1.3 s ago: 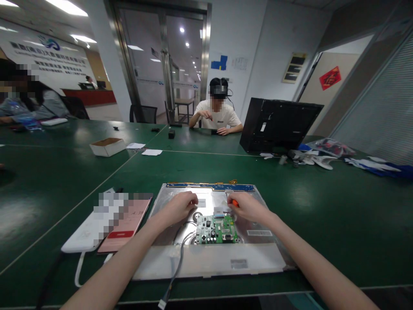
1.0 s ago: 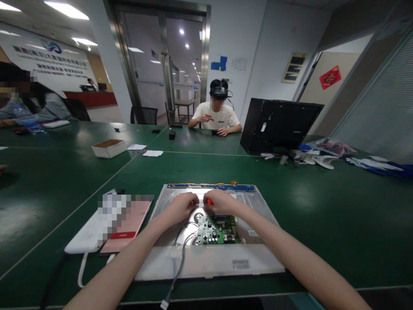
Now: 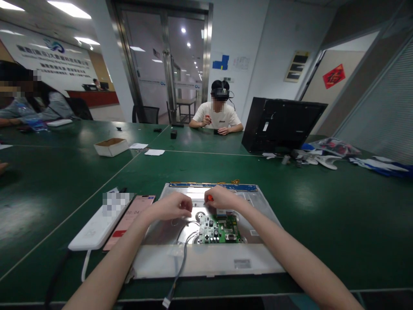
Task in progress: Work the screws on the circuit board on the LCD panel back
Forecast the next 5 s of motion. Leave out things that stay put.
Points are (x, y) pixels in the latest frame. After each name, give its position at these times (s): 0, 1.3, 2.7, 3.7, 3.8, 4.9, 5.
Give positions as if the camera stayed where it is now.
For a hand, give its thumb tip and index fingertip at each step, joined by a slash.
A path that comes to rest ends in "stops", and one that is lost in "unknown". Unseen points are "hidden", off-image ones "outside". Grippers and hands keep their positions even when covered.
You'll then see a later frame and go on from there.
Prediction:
orange and black screwdriver: (210, 199) (218, 202) (225, 201) (269, 184) (272, 179) (248, 208) (248, 205)
green circuit board with cable: (219, 229) (219, 229) (219, 229) (219, 229) (219, 229) (225, 212) (225, 213)
left hand: (190, 214)/(190, 215) (196, 204)/(198, 203) (206, 200)/(211, 199) (206, 202)/(208, 201) (207, 204)/(210, 203) (207, 198)/(206, 203) (206, 198)/(206, 203)
right hand: (209, 205)/(207, 204) (216, 204)/(212, 203) (222, 201)/(219, 202) (269, 172)/(266, 169) (265, 171)/(263, 169) (236, 211)/(243, 219) (236, 208)/(242, 216)

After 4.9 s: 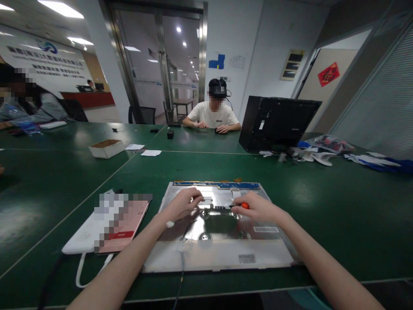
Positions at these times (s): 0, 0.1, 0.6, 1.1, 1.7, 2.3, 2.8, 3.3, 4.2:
orange and black screwdriver: (244, 206) (244, 203) (244, 233) (242, 231) (243, 204) (224, 198) (228, 192) (225, 186) (221, 178)
green circuit board with cable: (220, 211) (220, 211) (221, 227) stops
left hand: (203, 198)/(202, 202) (202, 197)/(202, 202) (203, 200)/(203, 204) (206, 219)/(205, 212) (200, 200)/(200, 197) (199, 200)/(201, 201) (202, 209)/(204, 211) (205, 213)/(207, 215) (207, 214)/(208, 214)
right hand: (231, 210)/(239, 217) (231, 207)/(238, 214) (235, 237)/(238, 235) (232, 237)/(236, 231) (244, 183)/(233, 184) (228, 182)/(223, 189) (234, 178)/(230, 186) (234, 176)/(229, 184) (223, 173)/(223, 176)

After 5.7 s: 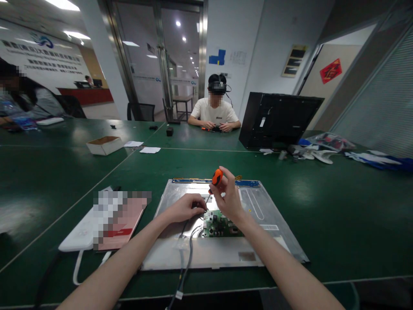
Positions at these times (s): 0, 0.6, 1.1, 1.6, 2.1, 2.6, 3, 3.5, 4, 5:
right hand: (212, 187)/(219, 169) (210, 190)/(215, 171) (208, 193)/(211, 172) stops

